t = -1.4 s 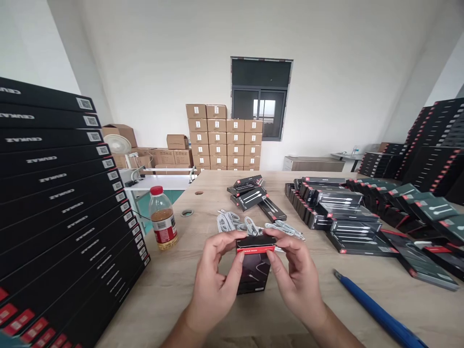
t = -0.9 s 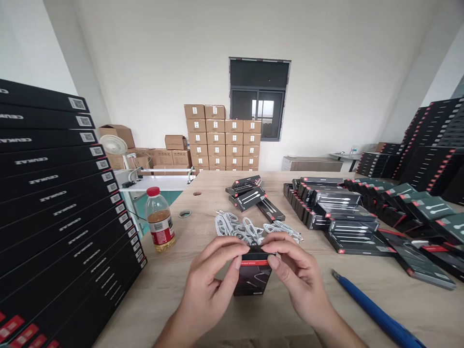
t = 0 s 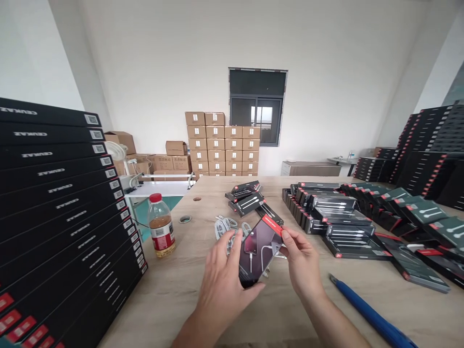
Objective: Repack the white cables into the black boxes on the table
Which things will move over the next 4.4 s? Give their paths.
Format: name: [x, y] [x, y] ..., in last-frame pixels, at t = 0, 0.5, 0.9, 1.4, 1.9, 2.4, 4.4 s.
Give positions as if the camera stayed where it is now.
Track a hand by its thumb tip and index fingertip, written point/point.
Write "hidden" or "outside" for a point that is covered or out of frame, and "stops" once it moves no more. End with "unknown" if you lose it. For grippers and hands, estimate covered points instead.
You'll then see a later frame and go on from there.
black cable box with red stripe: [259, 250] [227, 244] outside outside outside outside outside
black cable box with red stripe: [269, 213] [269, 213] [269, 213] [269, 213] [269, 213] [269, 213] [242, 258]
blue utility knife: [368, 313] [368, 313] [368, 313] [368, 313] [368, 313] [368, 313] [321, 268]
left hand: [252, 279]/[240, 231] [205, 284]/[208, 246] outside outside outside [225, 245]/[220, 220] [205, 239]/[229, 240]
right hand: [283, 232]/[278, 229] [270, 243]/[263, 241] [254, 262]/[249, 254] [252, 266]/[245, 257] [254, 267]/[243, 260] [255, 262]/[243, 264] [312, 259]/[314, 254]

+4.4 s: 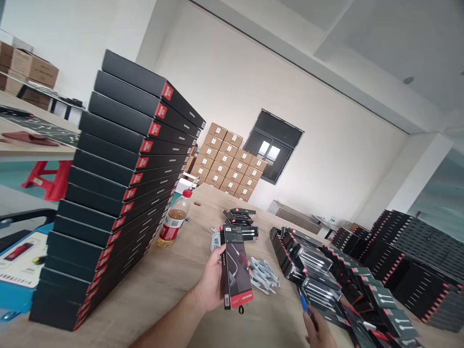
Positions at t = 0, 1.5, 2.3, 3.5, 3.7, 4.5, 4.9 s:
black cable box with red stripe: [238, 275] [218, 254] [222, 256] [236, 299] [228, 267] [227, 250] [226, 248]
blue utility knife: [306, 305] [258, 273] [246, 277] [260, 277] [257, 275] [251, 285] [251, 288]
clear plastic wrap: [238, 275] [223, 251] [227, 254] [240, 294] [232, 265] [235, 251] [234, 252]
left hand: [230, 243]/[247, 251] [221, 239]/[230, 240] [223, 235]/[236, 242] [237, 257]/[244, 273] [230, 244]/[242, 261] [236, 262]/[236, 251] [237, 261]/[235, 255]
right hand: [299, 297]/[298, 295] [256, 275]/[247, 277] [241, 288]/[240, 274] [253, 284]/[255, 270] [253, 282]/[254, 269] [244, 280]/[242, 277] [244, 280]/[242, 280]

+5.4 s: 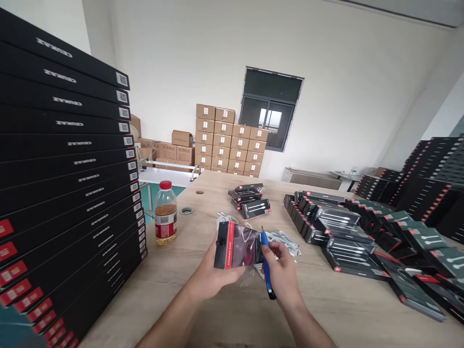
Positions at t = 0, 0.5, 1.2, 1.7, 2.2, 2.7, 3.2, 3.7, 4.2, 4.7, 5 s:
black cable box with red stripe: [239, 246] [227, 233] [249, 264] [232, 247] [247, 266] stops
blue utility knife: [267, 263] [281, 261] [294, 257] [327, 291] stops
clear plastic wrap: [243, 253] [229, 238] [249, 266] [233, 252] [247, 270] stops
left hand: [245, 265]/[241, 240] [226, 241]/[229, 222] [246, 269]/[253, 254] [224, 228]/[237, 232] [243, 239]/[254, 256] [243, 238]/[254, 256] [252, 253]/[256, 257] [253, 254]/[259, 260] [249, 256]/[257, 264] stops
right hand: [265, 243]/[267, 247] [273, 248]/[275, 246] [286, 238]/[290, 239] [309, 262]/[313, 261] [258, 258]/[270, 275] [262, 255]/[272, 275] [264, 255]/[268, 275] stops

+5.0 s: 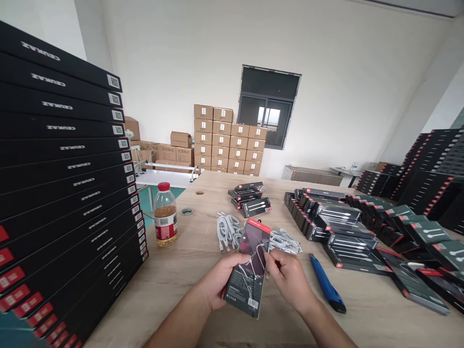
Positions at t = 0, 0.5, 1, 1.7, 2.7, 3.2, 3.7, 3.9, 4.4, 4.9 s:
black cable box with red stripe: [249, 268] [248, 267] [247, 269] [248, 269] [239, 265] [248, 267] [255, 274] [260, 276] [251, 292] [246, 296]
clear plastic wrap: [249, 271] [249, 271] [248, 272] [249, 272] [240, 271] [250, 272] [255, 280] [258, 283] [251, 300] [248, 299]
left hand: [250, 256]/[257, 266] [251, 257]/[256, 265] [251, 257]/[258, 266] [251, 258]/[251, 266] [239, 249]/[252, 259] [253, 249]/[258, 253] [247, 244]/[257, 254] [251, 259]/[255, 270] [248, 242]/[255, 252] [252, 247]/[260, 259]
right hand: [266, 253]/[271, 274] [266, 254]/[270, 274] [266, 253]/[270, 274] [259, 261]/[269, 273] [279, 244]/[283, 260] [287, 236]/[282, 245] [269, 251]/[262, 248] [270, 249]/[265, 246] [259, 261]/[253, 255] [262, 263]/[262, 259]

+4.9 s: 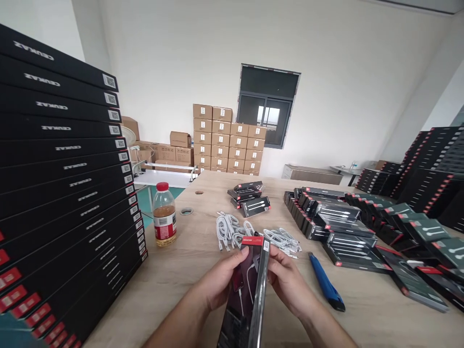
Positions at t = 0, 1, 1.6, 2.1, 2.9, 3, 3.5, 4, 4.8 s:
black cable box with red stripe: [245, 295] [223, 240] [241, 259] [235, 265] [222, 246] [222, 245] [213, 252] [216, 257] [218, 260]
clear plastic wrap: [247, 298] outside hidden hidden hidden hidden hidden hidden hidden
left hand: [250, 247]/[259, 258] [211, 223]/[222, 222] [238, 229]/[241, 232] [233, 227]/[235, 233] [233, 236]/[211, 212] [234, 237]/[211, 212] [233, 265]/[247, 238] [242, 269]/[251, 242] [249, 278]/[260, 255]
right hand: [260, 262]/[261, 258] outside outside [268, 233]/[250, 247] [229, 271]/[226, 248] [227, 275]/[226, 246] [244, 260]/[238, 246] [241, 265]/[235, 257] [253, 268]/[245, 260]

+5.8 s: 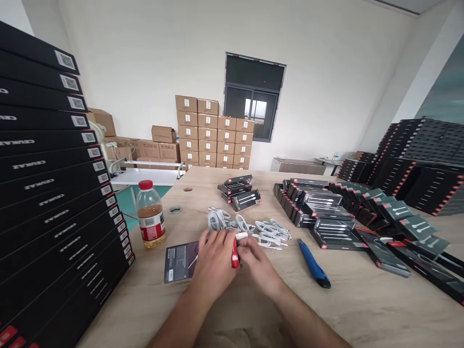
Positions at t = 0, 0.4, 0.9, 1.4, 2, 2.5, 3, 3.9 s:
black cable box with red stripe: [202, 259] [192, 259] [189, 265] [183, 268] [205, 260] [221, 254] [225, 249] [239, 268]
coiled white cable: hidden [242, 245] [239, 249] [269, 229] hidden hidden hidden hidden
black inner tray: hidden [249, 240] [246, 248] [243, 244] [242, 247] hidden hidden hidden
left hand: [230, 255]/[239, 234] [228, 262]/[231, 229] [225, 268]/[229, 237] [223, 268]/[224, 235] [243, 264]/[241, 219] [239, 253]/[237, 220] unknown

